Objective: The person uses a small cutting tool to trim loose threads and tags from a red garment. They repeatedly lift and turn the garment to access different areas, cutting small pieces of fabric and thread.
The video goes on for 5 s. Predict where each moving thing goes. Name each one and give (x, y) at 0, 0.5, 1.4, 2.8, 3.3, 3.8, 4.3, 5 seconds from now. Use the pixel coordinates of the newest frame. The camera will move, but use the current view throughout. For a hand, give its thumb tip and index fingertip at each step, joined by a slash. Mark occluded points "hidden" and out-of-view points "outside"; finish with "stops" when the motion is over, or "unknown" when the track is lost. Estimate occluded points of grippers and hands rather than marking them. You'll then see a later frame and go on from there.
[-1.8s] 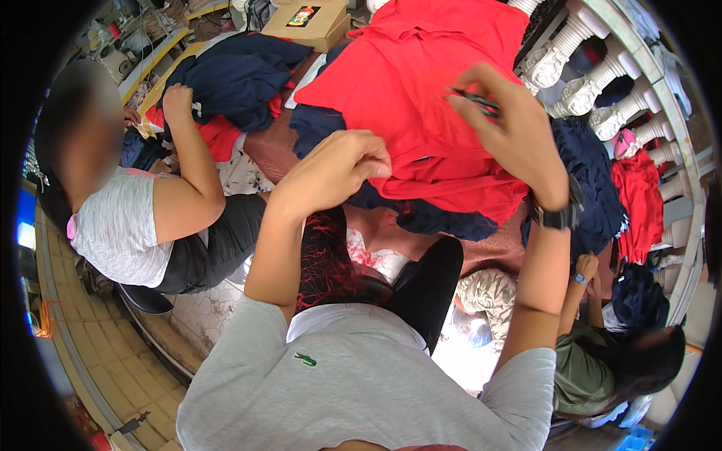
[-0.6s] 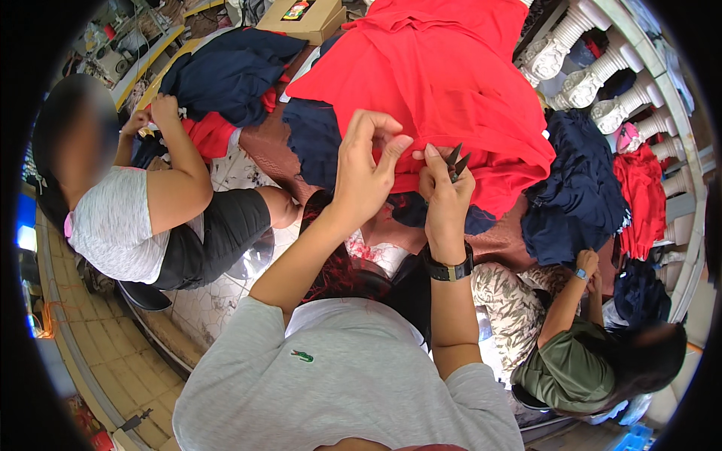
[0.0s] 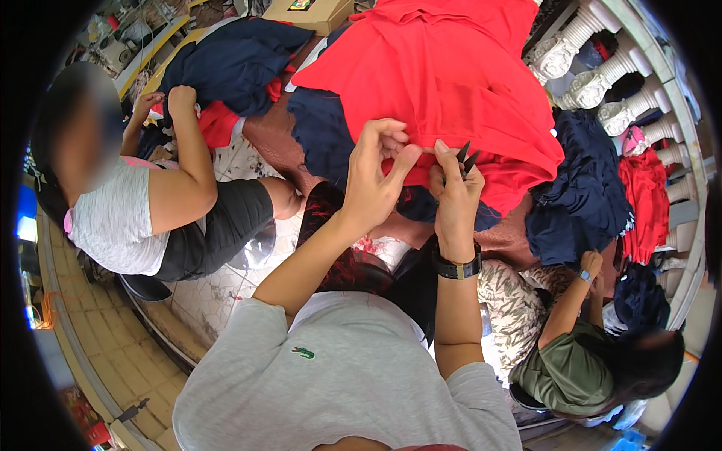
black thread snips: (465, 161) (417, 151) (419, 146) (450, 111) (445, 123) (444, 138) (415, 142) (433, 156)
left hand: (408, 143)/(406, 141) (409, 135)/(408, 142) (410, 139)/(407, 145) (413, 133)/(411, 116) (402, 116)/(399, 110) (396, 122)/(395, 121) (398, 132)/(396, 129) (394, 125)/(393, 127)
right hand: (441, 146)/(430, 156) (429, 150)/(415, 171) (427, 140)/(420, 168) (424, 98)/(422, 104) (416, 119)/(424, 99) (417, 126)/(428, 121) (419, 122)/(411, 161) (434, 131)/(421, 164)

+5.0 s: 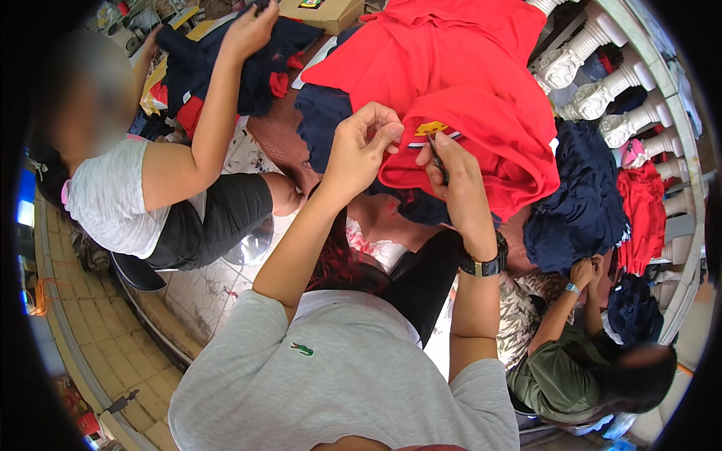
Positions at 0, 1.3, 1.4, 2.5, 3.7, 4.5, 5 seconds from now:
black thread snips: (438, 158) (454, 123) (457, 117) (456, 121) (465, 153) (423, 135) (469, 144)
left hand: (401, 126)/(399, 128) (417, 142)/(409, 118) (417, 136)/(410, 116) (418, 111)/(414, 107) (415, 116)/(413, 118) (413, 123)/(411, 124) (409, 133)/(403, 123)
right hand: (440, 134)/(426, 166) (440, 117)/(437, 96) (441, 112)/(438, 92) (433, 108)/(432, 112) (451, 145)/(446, 126) (430, 132)/(415, 145) (445, 119)/(442, 141)

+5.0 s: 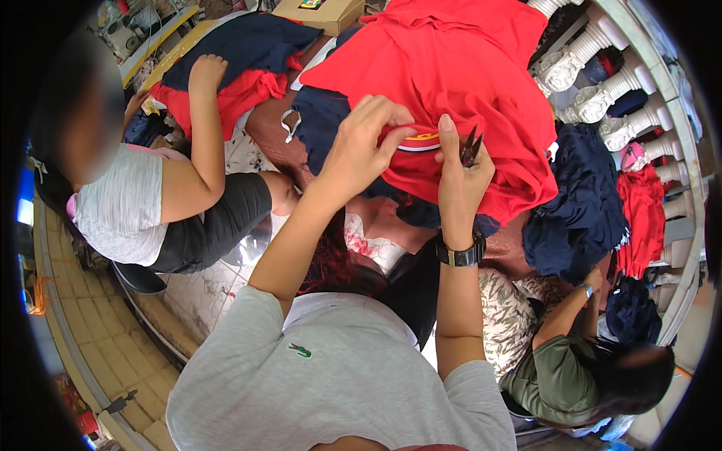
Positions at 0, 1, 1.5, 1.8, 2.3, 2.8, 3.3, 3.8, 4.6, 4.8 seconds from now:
black thread snips: (469, 149) (472, 163) (460, 170) (475, 161) (471, 161) (469, 151) (479, 153) (438, 165) (494, 165) (468, 148)
left hand: (409, 137)/(403, 127) (420, 147)/(419, 143) (418, 153)/(416, 158) (416, 183)/(410, 183) (421, 125)/(433, 113) (424, 116)/(430, 108) (434, 125)/(430, 127) (430, 140)/(425, 140) (396, 172)/(393, 148) (433, 160)/(419, 115)
right hand: (446, 124)/(442, 146) (451, 145)/(449, 175) (449, 159)/(433, 179) (453, 143)/(450, 155) (450, 143)/(448, 156) (441, 134)/(458, 133) (446, 135)/(458, 145) (446, 145)/(425, 174) (476, 152)/(473, 145) (447, 145)/(451, 119)

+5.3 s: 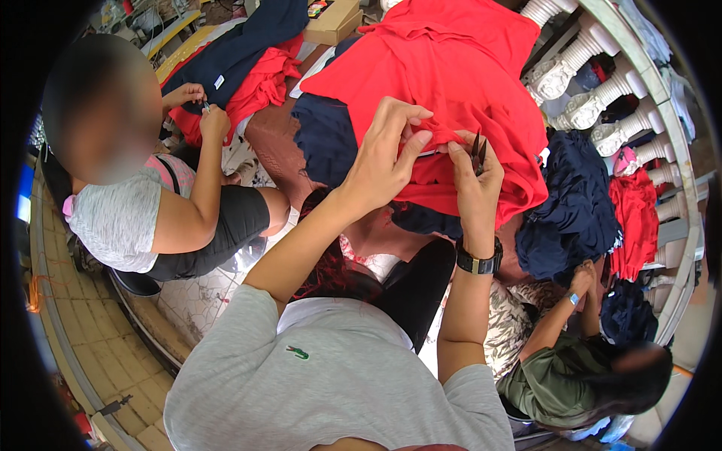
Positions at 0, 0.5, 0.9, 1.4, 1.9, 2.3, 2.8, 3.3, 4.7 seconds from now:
black thread snips: (477, 153) (491, 170) (467, 162) (464, 157) (473, 164) (460, 170) (421, 170) (449, 177) (452, 131)
left hand: (429, 141)/(428, 115) (420, 196)/(415, 197) (406, 139)/(405, 128) (423, 129)/(424, 122) (416, 127)/(418, 131) (416, 133)/(417, 137) (415, 139)/(415, 142) (395, 187)/(388, 182) (402, 120)/(408, 119)
right hand: (453, 145)/(451, 137) (458, 159)/(464, 134) (446, 138)/(444, 163) (429, 144)/(438, 154) (431, 146)/(451, 137) (428, 150)/(441, 157) (430, 151)/(409, 169) (455, 150)/(445, 183) (428, 116)/(428, 103)

